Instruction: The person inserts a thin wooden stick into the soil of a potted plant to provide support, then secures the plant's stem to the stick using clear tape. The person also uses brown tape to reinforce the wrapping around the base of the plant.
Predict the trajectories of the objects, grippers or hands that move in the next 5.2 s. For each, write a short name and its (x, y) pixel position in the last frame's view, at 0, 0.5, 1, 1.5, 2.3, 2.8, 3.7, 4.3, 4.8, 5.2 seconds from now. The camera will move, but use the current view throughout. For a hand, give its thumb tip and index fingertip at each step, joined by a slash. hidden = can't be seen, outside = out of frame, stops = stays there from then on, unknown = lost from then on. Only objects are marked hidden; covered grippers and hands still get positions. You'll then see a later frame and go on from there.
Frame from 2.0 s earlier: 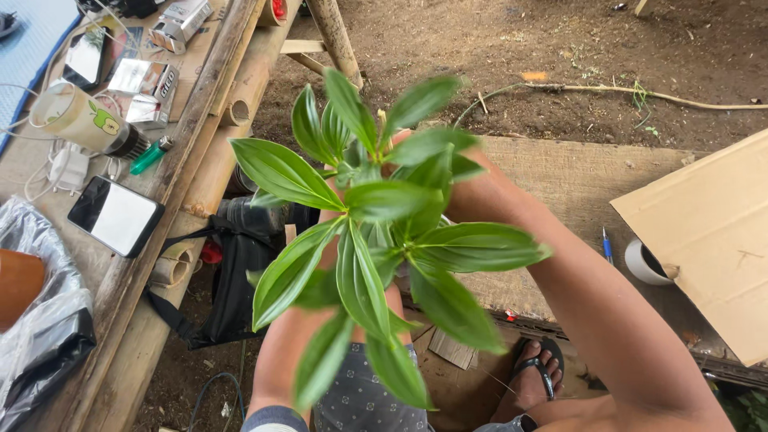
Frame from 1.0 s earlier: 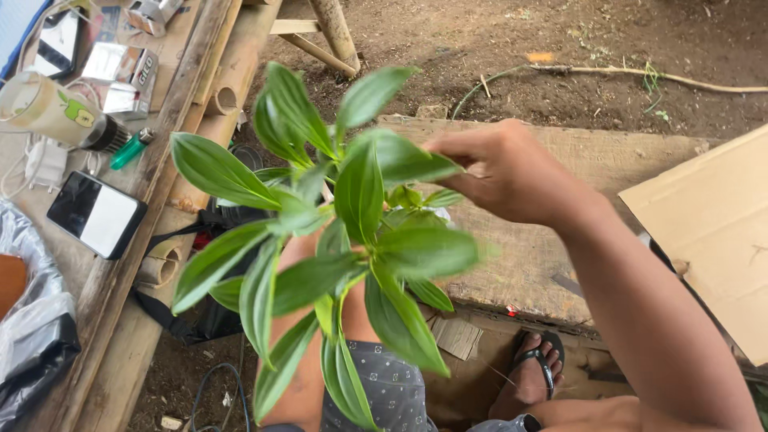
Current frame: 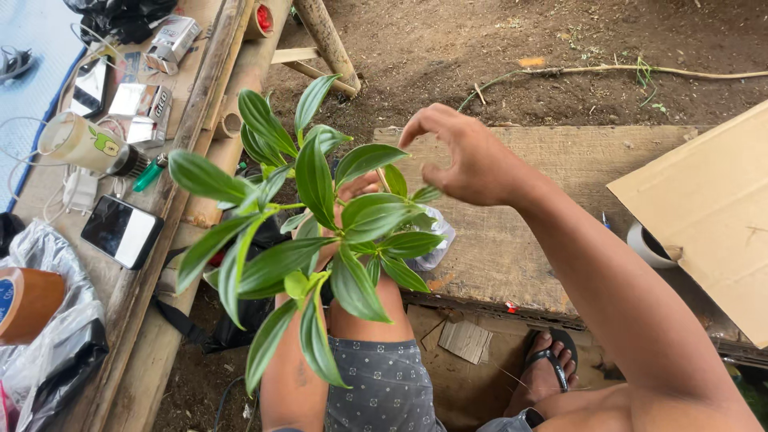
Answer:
leafy green plant with bagged roots: (342, 222) (363, 169) (360, 158) (372, 165) (367, 173) (348, 169) (356, 213) stops
left hand: (349, 176)/(385, 166) (379, 213)/(379, 186) (406, 193)/(396, 157) (438, 195)/(418, 140) (427, 204)/(421, 162) (413, 205)/(406, 163) (339, 278)/(344, 272) (459, 370)/(445, 320) (387, 366)/(359, 303) (406, 352)/(359, 291)
right hand: (419, 171)/(406, 137) (408, 175)/(404, 123) (471, 137)/(450, 113) (538, 158)/(552, 165) (462, 166)/(463, 152) (445, 182)/(438, 160) (516, 283)/(506, 249) (450, 286)/(422, 260) (441, 288)/(417, 260) (427, 322)/(414, 251)

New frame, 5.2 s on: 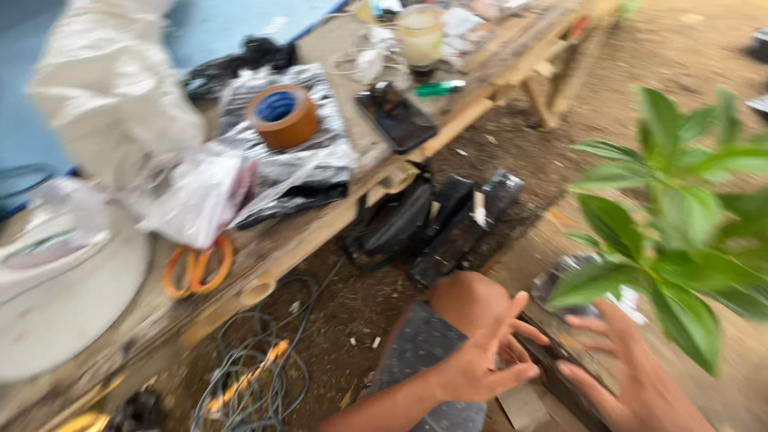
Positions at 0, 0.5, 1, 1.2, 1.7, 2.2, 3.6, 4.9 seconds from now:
clear tape roll with blue core: outside outside outside outside outside outside outside (686, 374)
left hand: (530, 374)/(518, 295) (506, 298)/(462, 267) outside outside outside/(323, 427) (449, 315)/(447, 315) (624, 388)/(627, 382) (627, 362)/(630, 357)
right hand: (566, 365)/(596, 300) (471, 283)/(485, 267) (464, 302)/(460, 279) (443, 331)/(426, 307) (342, 357)/(331, 342) (499, 378)/(524, 374) outside (646, 398)/(658, 373)

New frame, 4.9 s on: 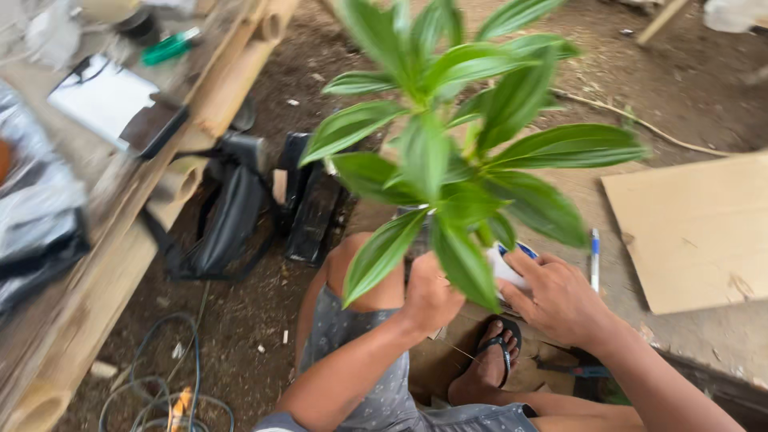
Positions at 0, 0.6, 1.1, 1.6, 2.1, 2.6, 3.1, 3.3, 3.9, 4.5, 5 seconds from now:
leafy green plant with bagged roots: (456, 156) (456, 156) (459, 154) (457, 123) (474, 116) (475, 108) (471, 102) (467, 101) (463, 107) (471, 101) (474, 105)
clear tape roll with blue core: (512, 264) (488, 280) (509, 288) (492, 249) (476, 214) hidden hidden hidden (472, 190) (478, 188) (491, 182)
left hand: (477, 265)/(478, 260) (425, 231)/(418, 214) (443, 165)/(437, 137) (438, 165)/(437, 135) (446, 163)/(452, 143) (449, 160)/(457, 151) (442, 168)/(459, 144) (444, 165)/(462, 147) (442, 165)/(457, 146) (446, 163)/(460, 152) (453, 161)/(462, 152)
right hand: (502, 284)/(506, 256) (480, 257)/(478, 245) (486, 264)/(484, 255) (455, 211)/(455, 204) (457, 198)/(457, 187) (453, 168)/(458, 159) (453, 166)/(461, 159) (453, 169)/(460, 159) (462, 206)/(484, 190) (462, 208)/(473, 189) (483, 207)/(489, 180)

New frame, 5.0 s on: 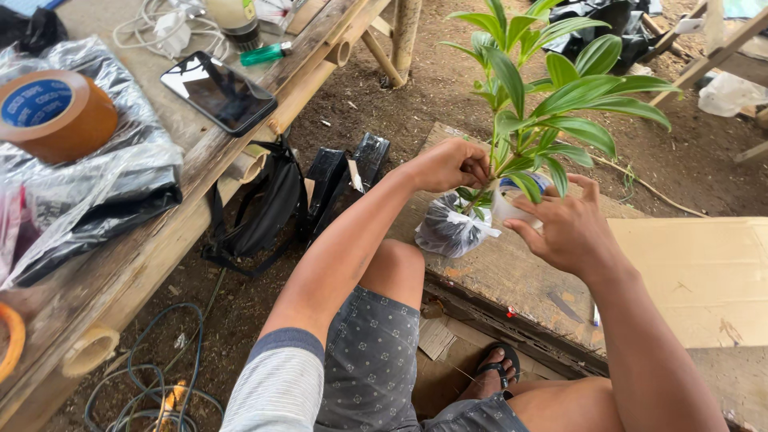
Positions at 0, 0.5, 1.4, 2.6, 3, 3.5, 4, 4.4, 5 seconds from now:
leafy green plant with bagged roots: (510, 134) (513, 132) (497, 128) (482, 129) (482, 134) (487, 137) (487, 131) (491, 130) (501, 134)
clear tape roll with blue core: (520, 200) (512, 200) (502, 197) (507, 196) (507, 201) (518, 184) (503, 175) (491, 169) (475, 161)
left hand: (479, 185)/(489, 177) (481, 185)/(483, 171) (471, 195)/(474, 180) (468, 190)/(472, 182) (471, 194)/(481, 187) (476, 200)/(482, 186) (466, 195)/(479, 182) (465, 181)/(476, 182) (472, 174)/(460, 121)
right hand: (507, 225)/(513, 203) (499, 224)/(506, 200) (483, 222)/(493, 212) (485, 221)/(496, 222) (485, 227)/(499, 227) (513, 207)/(518, 193) (516, 199)/(520, 170) (478, 206)/(507, 174) (482, 191)/(507, 164)

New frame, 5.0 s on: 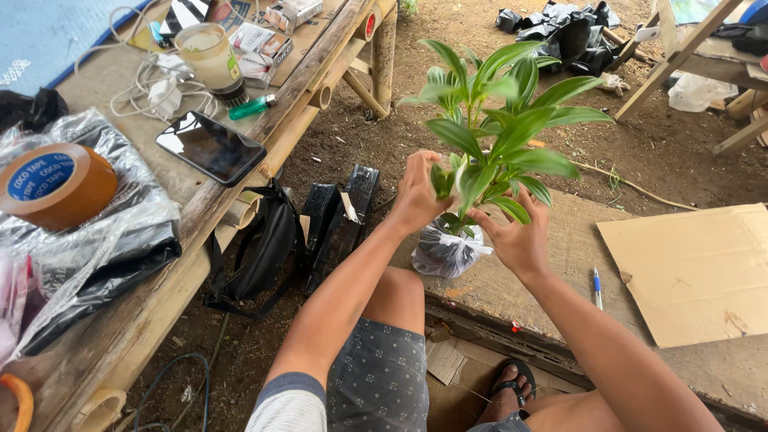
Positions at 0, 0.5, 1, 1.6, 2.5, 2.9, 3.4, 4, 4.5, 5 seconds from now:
leafy green plant with bagged roots: (480, 156) (472, 164) (478, 161) (483, 164) (489, 154) (492, 157) (492, 159) (497, 155) (493, 155) (485, 159)
clear tape roll with blue core: (460, 182) (468, 173) (457, 178) (450, 190) (442, 209) (436, 216) (437, 218) (442, 239) (461, 247) (481, 242)
left hand: (459, 195)/(441, 147) (487, 178)/(474, 158) (461, 153)/(471, 164) (438, 143)/(463, 165) (448, 172)/(462, 184) (437, 183)/(451, 186) (432, 205)/(451, 195) (434, 229)/(456, 213) (451, 243)/(463, 220) (451, 228)/(470, 216)
right hand: (469, 211)/(489, 183) (469, 218)/(485, 187) (467, 224)/(479, 192) (468, 223)/(467, 189) (470, 220)/(464, 203) (465, 219)/(467, 204) (466, 214)/(473, 201) (471, 207)/(476, 198) (472, 210)/(479, 203) (480, 219)/(483, 204)

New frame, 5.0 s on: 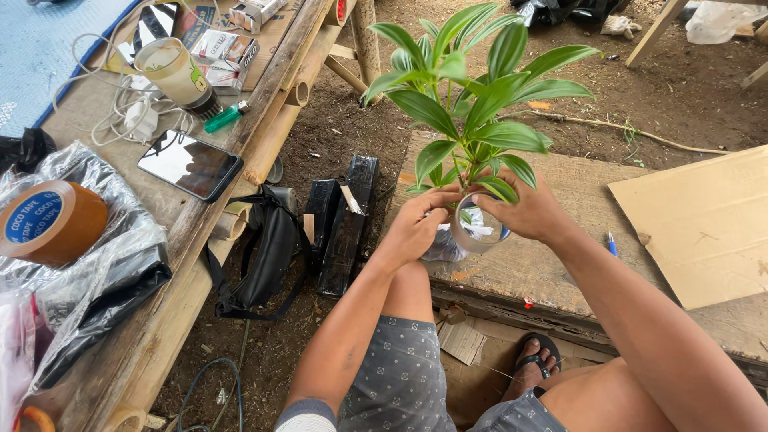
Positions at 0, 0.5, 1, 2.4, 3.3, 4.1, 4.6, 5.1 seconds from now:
clear tape roll with blue core: (481, 222) (472, 222) (479, 223) (473, 223) (509, 249) (533, 239) (529, 237) (526, 284)
small dark cutter blade: hidden hidden (585, 284) (585, 284) (582, 295) (556, 233) (574, 269) (588, 299)
left hand: (448, 211)/(466, 196) (461, 193)/(463, 179) (459, 198)/(460, 188) (456, 228)/(480, 205) (478, 245)/(465, 200) (522, 240)/(502, 207) (504, 234)/(513, 204) (541, 287)/(538, 257)
right hand: (477, 199)/(478, 182) (482, 206)/(473, 200) (466, 258)/(485, 245) (537, 217)/(529, 231) (578, 300)/(580, 286) (574, 241)/(560, 225) (489, 193)/(494, 196) (600, 288)/(603, 283)

